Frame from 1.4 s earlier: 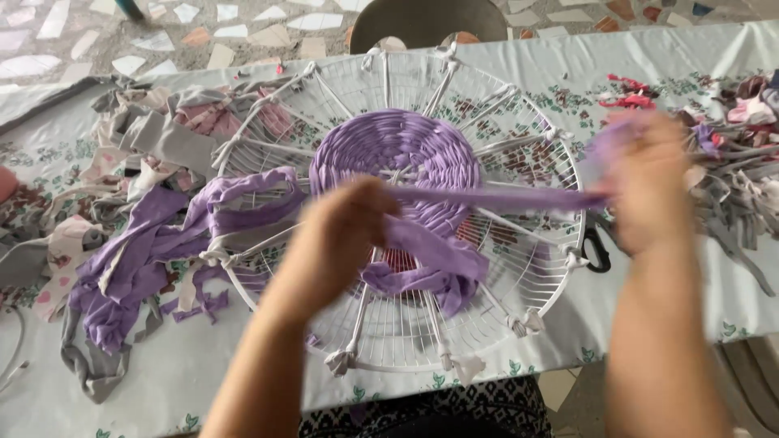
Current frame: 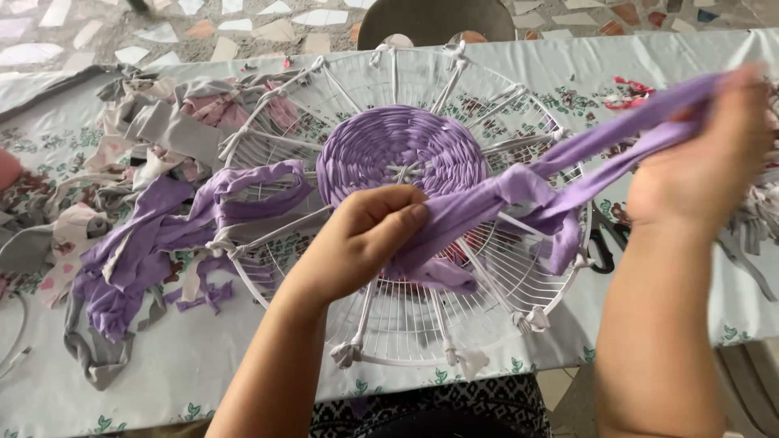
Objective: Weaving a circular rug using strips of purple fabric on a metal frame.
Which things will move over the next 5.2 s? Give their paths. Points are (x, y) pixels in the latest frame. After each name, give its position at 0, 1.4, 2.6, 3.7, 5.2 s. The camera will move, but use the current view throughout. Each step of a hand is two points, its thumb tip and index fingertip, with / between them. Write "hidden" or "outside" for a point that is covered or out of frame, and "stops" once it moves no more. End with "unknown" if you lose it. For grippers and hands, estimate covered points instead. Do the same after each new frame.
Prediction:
long purple fabric strip: (517, 192) (470, 198) (479, 218) (511, 213) (487, 219)
left hand: (422, 213)/(433, 230) (414, 221)/(412, 218) (479, 255)/(469, 186) (411, 251)/(420, 245) (438, 233)/(435, 244)
right hand: (725, 89)/(716, 101) (526, 189)/(502, 162) (466, 220)/(475, 246) (611, 173)/(593, 191) (469, 239)/(470, 257)

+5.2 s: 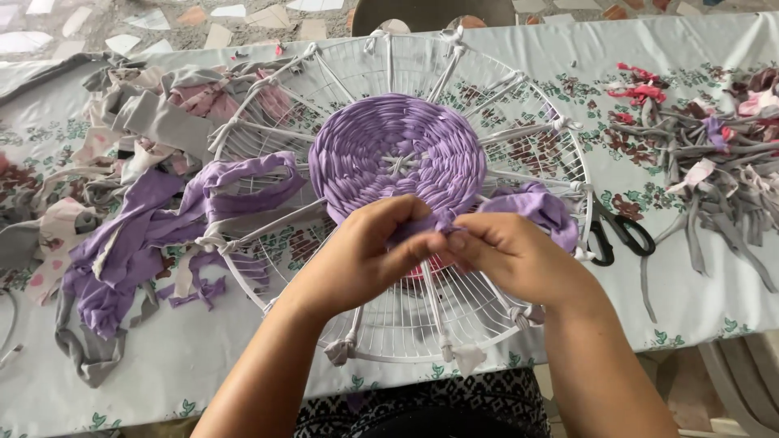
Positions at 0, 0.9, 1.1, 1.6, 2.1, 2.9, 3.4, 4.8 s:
long purple fabric strip: (481, 217) (492, 206) (496, 192) (482, 198) (466, 188) (431, 191) (410, 186) (456, 202)
black-handled scissors: (604, 218) hidden hidden (596, 221) (598, 225) (394, 147) (435, 135) (434, 235)
left hand: (430, 232)/(427, 242) (407, 230)/(434, 214) (428, 231)/(429, 229) (400, 175)/(419, 172) (378, 161)/(387, 160) (376, 163)/(375, 162) (388, 181)/(382, 171) (341, 163)/(334, 151)
right hand: (462, 237)/(463, 255) (562, 167)/(546, 177) (539, 124)/(538, 123) (590, 245)/(609, 242) (605, 258)/(625, 243) (377, 207)/(414, 171) (420, 173)/(434, 159) (428, 278)/(456, 258)

